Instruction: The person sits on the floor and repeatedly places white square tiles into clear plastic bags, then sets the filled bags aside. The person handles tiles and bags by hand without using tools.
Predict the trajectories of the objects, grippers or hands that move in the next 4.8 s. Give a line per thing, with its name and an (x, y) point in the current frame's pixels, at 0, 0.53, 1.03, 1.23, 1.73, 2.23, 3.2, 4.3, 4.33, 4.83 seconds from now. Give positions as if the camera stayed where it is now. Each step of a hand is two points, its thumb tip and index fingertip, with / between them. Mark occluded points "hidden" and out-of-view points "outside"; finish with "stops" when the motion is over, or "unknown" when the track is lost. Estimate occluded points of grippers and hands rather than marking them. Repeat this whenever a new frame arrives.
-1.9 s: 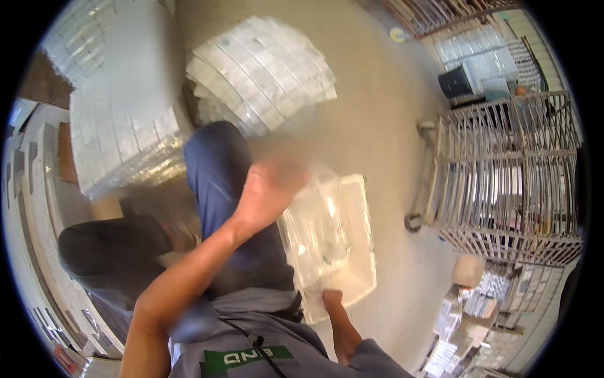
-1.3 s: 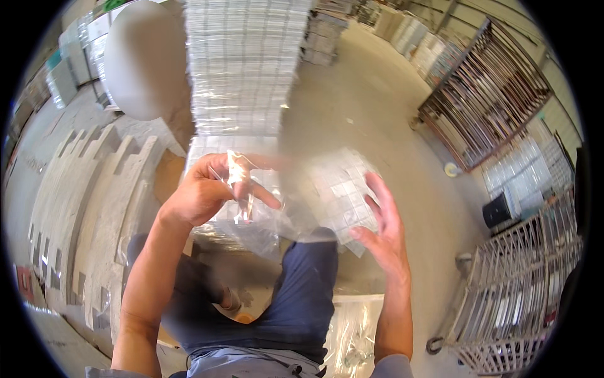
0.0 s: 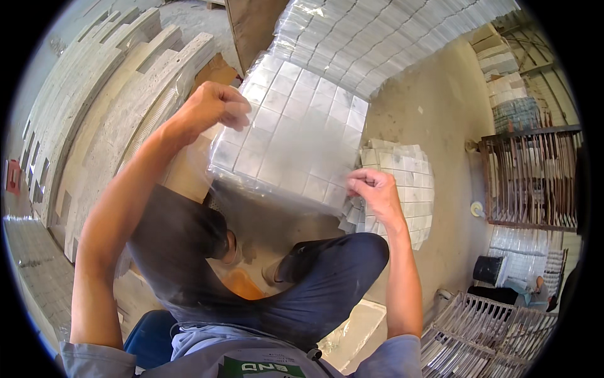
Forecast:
clear plastic sheet: (281, 165) (288, 132) (290, 135) (292, 135) (296, 137) (294, 135) (294, 135) hidden hidden hidden
white marble mosaic tile sheet: (398, 189) (398, 189) (398, 189) (398, 189) (398, 189) (383, 197) (435, 217) (374, 149) (368, 148) (316, 130)
left hand: (249, 111)/(249, 114) (261, 69)/(256, 76) (265, 66)/(256, 66) (259, 61)/(246, 53) (273, 116)/(269, 110) (271, 116)/(266, 111) (279, 115)/(273, 109) (281, 185)/(285, 190) (276, 182)/(280, 187) (245, 161)/(247, 170)
right hand: (350, 182)/(347, 179) (365, 114)/(368, 108) (361, 104)/(370, 100) (358, 103)/(367, 101) (359, 101)/(366, 102) (421, 171)/(433, 175) (484, 211)/(481, 215) (489, 118)/(485, 113) (473, 113)/(470, 109) (393, 87)/(392, 86)

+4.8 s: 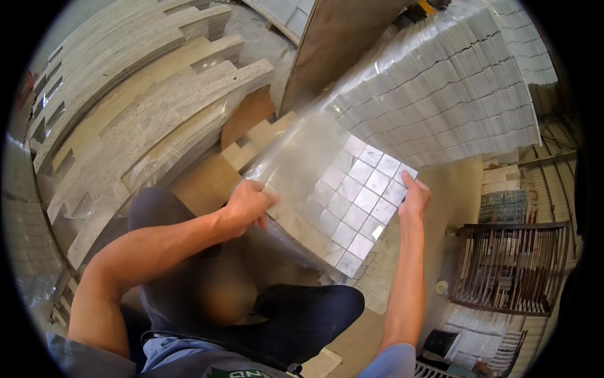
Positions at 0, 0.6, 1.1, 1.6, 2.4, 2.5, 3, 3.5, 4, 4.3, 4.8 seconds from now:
white marble mosaic tile sheet: (337, 191) (318, 187) stops
clear plastic sheet: hidden hidden hidden hidden (292, 361) (291, 359) (281, 363) (315, 372) (373, 367) (347, 377) (302, 327)
left hand: (276, 197)/(272, 204) (265, 191)/(260, 197) (259, 182)/(252, 170) (255, 184)/(247, 171) (248, 137)/(243, 121) (253, 137)/(248, 121) (255, 147)/(255, 132) (305, 257)/(329, 253) (330, 358)/(383, 326) (326, 359)/(381, 345) (321, 290)/(291, 290)
right hand: (404, 172)/(403, 171) (384, 187)/(384, 187) (370, 192)/(377, 192) (367, 188)/(377, 190) (306, 363)/(311, 365) (288, 363)/(293, 368) (286, 362)/(288, 363) (339, 373)/(337, 376) outside/(390, 363) (322, 371)/(342, 363) (359, 316)/(359, 315)

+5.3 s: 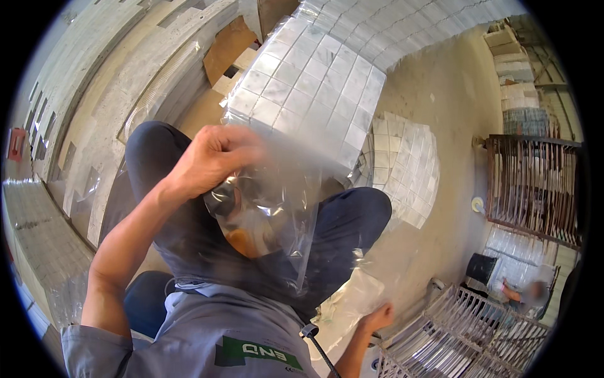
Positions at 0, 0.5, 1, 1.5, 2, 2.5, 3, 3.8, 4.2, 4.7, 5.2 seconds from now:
clear plastic sheet: (269, 217) (286, 177) (300, 196) (294, 177) (279, 198) (283, 151) (291, 138) (298, 130) (308, 107) (306, 102) (308, 108)
clear plastic sheet: (357, 291) (337, 305) hidden hidden hidden hidden hidden hidden hidden hidden hidden
left hand: (262, 151)/(261, 154) (282, 155)/(290, 149) (263, 203)/(278, 181) (251, 152)/(246, 148) (235, 159)/(232, 158) (232, 107)/(230, 108) (241, 85)/(238, 88) (254, 73)/(248, 76) (279, 35)/(275, 39) (290, 24)/(282, 26) (298, 39)/(298, 27)
right hand: (387, 302)/(381, 306) (363, 299)/(374, 298) (329, 221)/(330, 210) (338, 231)/(352, 226) (355, 236)/(348, 221) (355, 185)/(359, 152) (371, 169)/(367, 158) (370, 155)/(372, 153) (384, 106)/(381, 108) (384, 84)/(386, 89) (382, 83)/(385, 89)

